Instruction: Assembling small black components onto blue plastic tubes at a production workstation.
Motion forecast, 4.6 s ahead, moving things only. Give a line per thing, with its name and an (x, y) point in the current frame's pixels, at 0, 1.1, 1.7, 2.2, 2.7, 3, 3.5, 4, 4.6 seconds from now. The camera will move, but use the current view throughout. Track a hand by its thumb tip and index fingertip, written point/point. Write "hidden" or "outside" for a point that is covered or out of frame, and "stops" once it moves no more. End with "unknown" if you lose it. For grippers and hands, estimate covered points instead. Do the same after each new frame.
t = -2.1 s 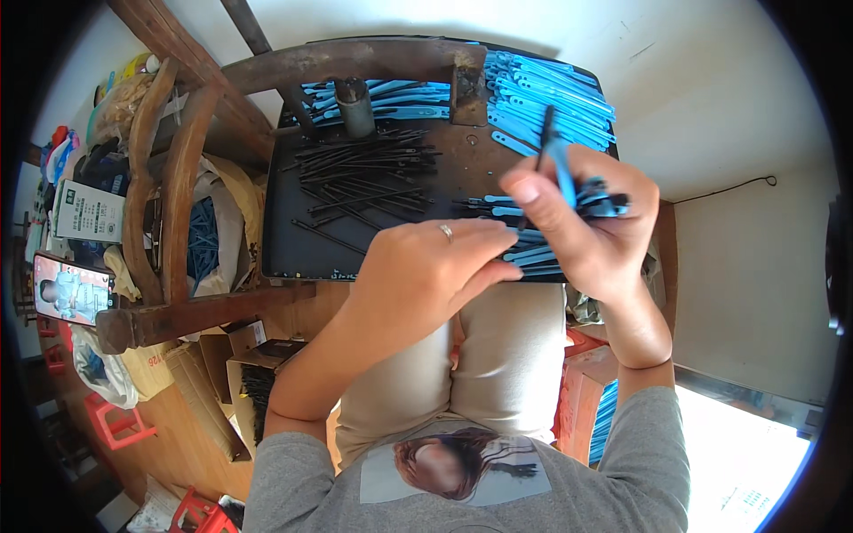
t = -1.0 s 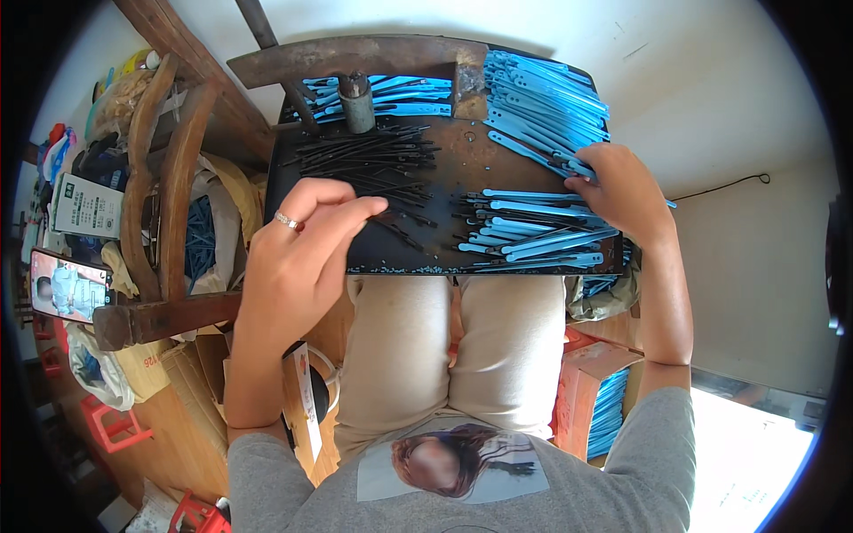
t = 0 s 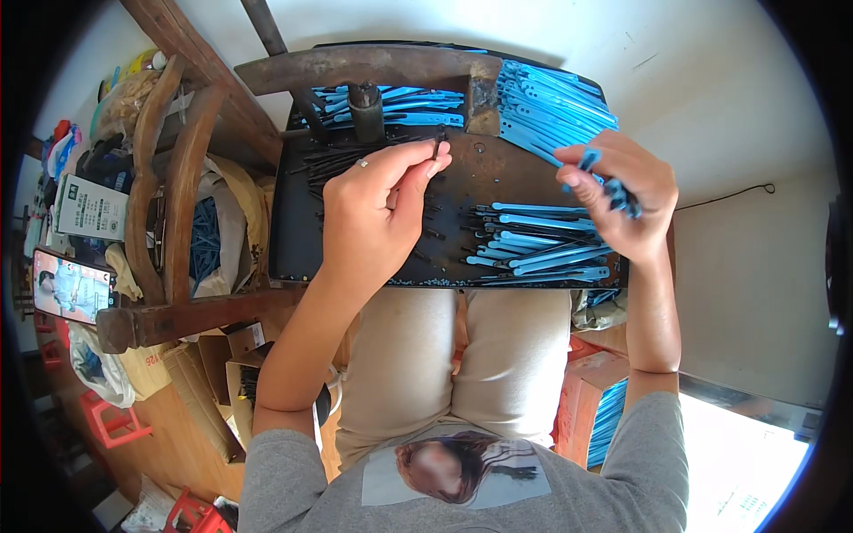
bundle of assembled blue and black pieces: (621, 199) (534, 172) (618, 203) (646, 205) (655, 181) (607, 152) (554, 139) (563, 131) (560, 130)
thin black plastic stick: (441, 139) (457, 131) (551, 164) (617, 164) hidden hidden hidden hidden hidden
blue plastic strip: (584, 164) (493, 138) (589, 161) (625, 174) hidden hidden hidden hidden hidden
thin black plastic stick: hidden hidden hidden hidden hidden hidden hidden (424, 203) (471, 142)
left hand: (427, 164)/(433, 146) (449, 152)/(459, 135) (509, 241)/(500, 219) (540, 263)/(542, 230) (407, 260)/(426, 247) (376, 245)/(392, 229) (369, 247)/(388, 225) (393, 201)/(411, 185) (461, 164)/(462, 152)
right hand: (559, 175)/(565, 152) (538, 176)/(502, 123) (530, 185)/(532, 158) (565, 205)/(563, 190) (623, 145)/(599, 147) (551, 138)/(550, 131) (542, 143)/(545, 122) (537, 137)/(553, 119) (539, 141)/(547, 127)

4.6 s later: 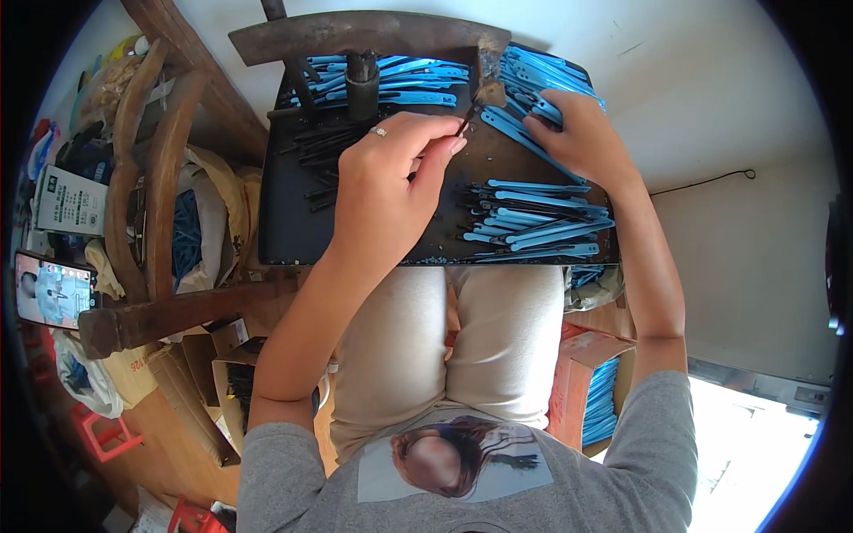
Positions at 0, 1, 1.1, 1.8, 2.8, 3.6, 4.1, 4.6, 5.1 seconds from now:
bundle of assembled blue and black pieces: (548, 112) (537, 145) (537, 146) (536, 157) (563, 135) (575, 135) (626, 231) (625, 196) (594, 198)
thin black plastic stick: (468, 119) (456, 102) (456, 103) (458, 126) hidden hidden hidden hidden hidden
blue plastic strip: (526, 140) (489, 112) (489, 112) (484, 124) hidden hidden hidden hidden hidden
thin black plastic stick: hidden hidden hidden hidden hidden (414, 200) (540, 179) (485, 131) (446, 109)
blue plastic strip: hidden hidden hidden hidden (522, 141) (531, 136) (543, 150) (566, 178) (532, 153)
left hand: (457, 140)/(459, 128) (448, 122)/(456, 108) (447, 121)/(456, 107) (454, 137)/(455, 123) (360, 219)/(386, 196) (384, 203)/(400, 185) (498, 172)/(505, 162) (481, 166)/(479, 153) (454, 132)/(447, 124)
right hand: (528, 122)/(535, 108) (520, 142)/(497, 98) (520, 142)/(496, 98) (501, 155)/(490, 113) (553, 141)/(554, 122) (554, 148)/(570, 138) (587, 226)/(573, 198) (605, 180)/(566, 135) (533, 186)/(536, 144)

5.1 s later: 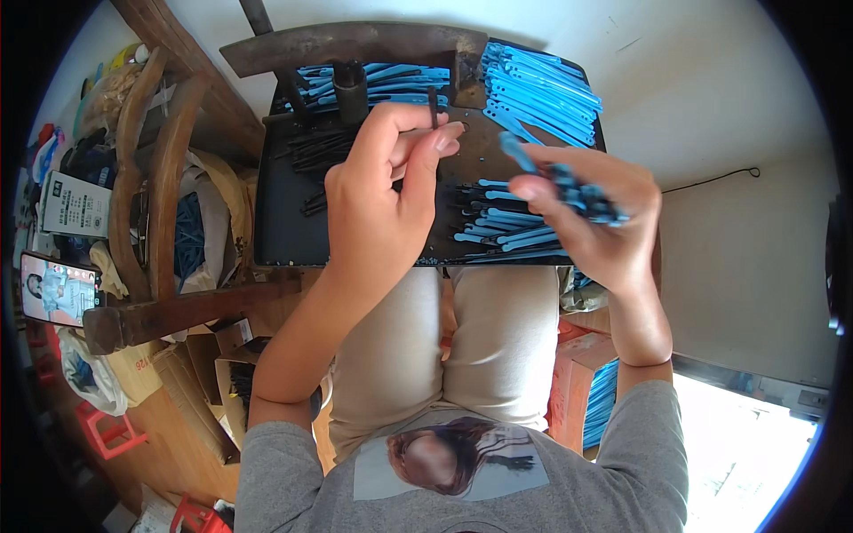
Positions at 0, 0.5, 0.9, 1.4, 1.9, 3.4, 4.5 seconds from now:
bundle of assembled blue and black pieces: (584, 197) (525, 155) (526, 135) (524, 138) (635, 163) (620, 210) (667, 234)
thin black plastic stick: (433, 111) (446, 108) (444, 103) (444, 103) (602, 130) hidden hidden
blue plastic strip: (518, 152) (468, 120) (470, 110) (464, 114) (613, 135) hidden hidden
thin black plastic stick: hidden hidden hidden hidden hidden (494, 203) (461, 153)
blue plastic strip: hidden hidden hidden hidden (526, 135) (512, 171) (596, 208)
left hand: (441, 133)/(435, 126) (444, 128)/(440, 123) (443, 123)/(439, 117) (443, 128)/(438, 120) (444, 232)/(455, 205) (445, 176)/(451, 165) (462, 180)/(467, 167)
right hand: (521, 185)/(523, 143) (483, 153)/(478, 119) (474, 139)/(485, 110) (468, 147)/(482, 115) (541, 141)/(561, 144) (574, 203)/(567, 177) (624, 198)/(599, 178)

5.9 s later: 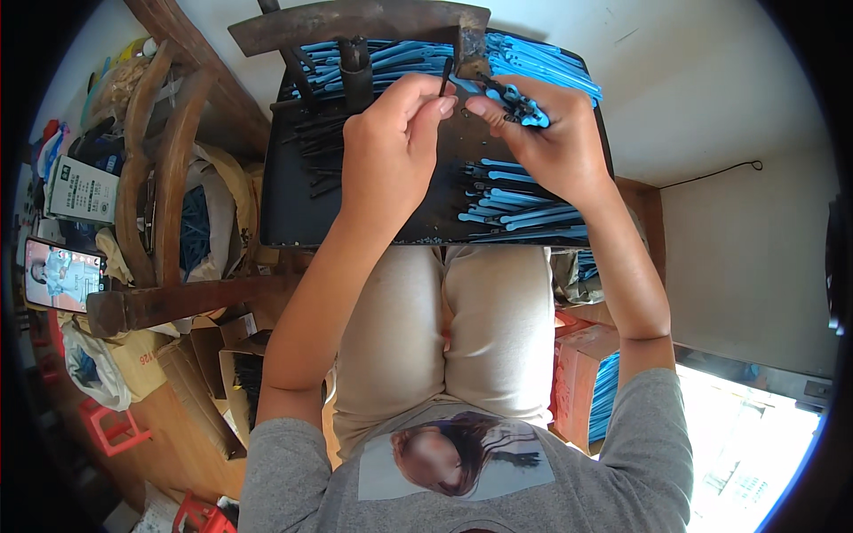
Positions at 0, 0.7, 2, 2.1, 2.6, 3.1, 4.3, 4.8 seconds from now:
bundle of assembled blue and black pieces: (522, 107) (530, 101) (666, 144) (666, 130) (586, 142) (597, 141) (667, 208) (606, 168)
thin black plastic stick: (445, 77) (450, 79) (646, 106) hidden hidden hidden hidden hidden
blue plastic strip: (471, 87) (471, 85) (658, 109) hidden hidden hidden hidden hidden
thin black plastic stick: hidden hidden hidden hidden hidden (404, 158) (533, 155) (426, 79)
blue plastic strip: (533, 127) (533, 127) (533, 127) (533, 127) (533, 127) hidden (591, 190) (543, 129)
left hand: (441, 101)/(446, 93) (442, 101)/(449, 91) (477, 209)/(489, 187) (434, 200)/(446, 177) (355, 192)/(382, 172) (375, 174)/(398, 156) (508, 183)/(518, 173) (429, 103)/(435, 97)
right hand: (471, 114)/(483, 82) (477, 110)/(489, 83) (612, 104)/(601, 119) (635, 103)/(618, 118) (570, 153)/(583, 143) (581, 143)/(584, 126) (595, 206)/(577, 156) (545, 156)/(548, 121)

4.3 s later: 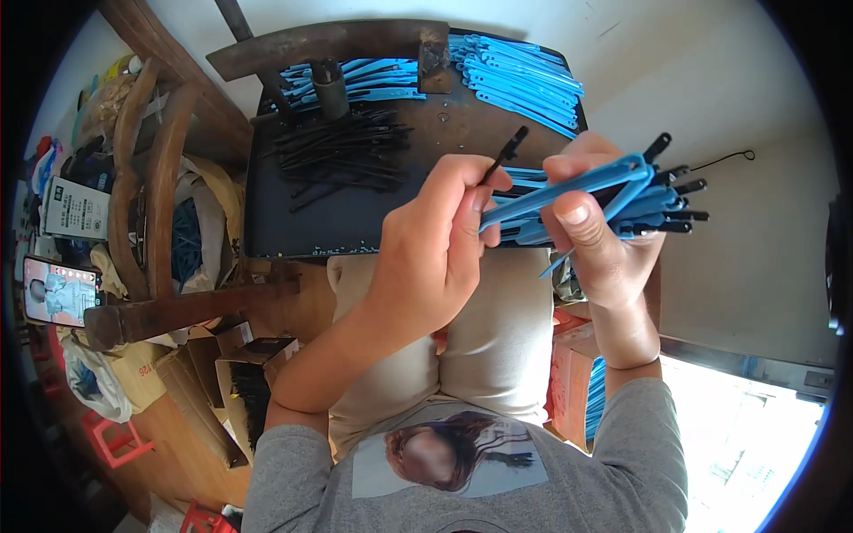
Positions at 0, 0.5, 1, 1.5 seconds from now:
bundle of assembled blue and black pieces: (640, 207) (579, 167) (502, 114) (503, 102)
thin black plastic stick: (501, 159) (393, 87) (415, 90) (418, 84)
blue plastic strip: (562, 191) (513, 130) (450, 95) (448, 90)
left hand: (477, 189)/(487, 178) (397, 112)/(404, 105) (416, 112)/(419, 101) (413, 108)/(420, 93)
right hand: (560, 209)/(543, 157) (515, 158)/(517, 122) (456, 123)/(460, 86) (451, 113)/(458, 82)

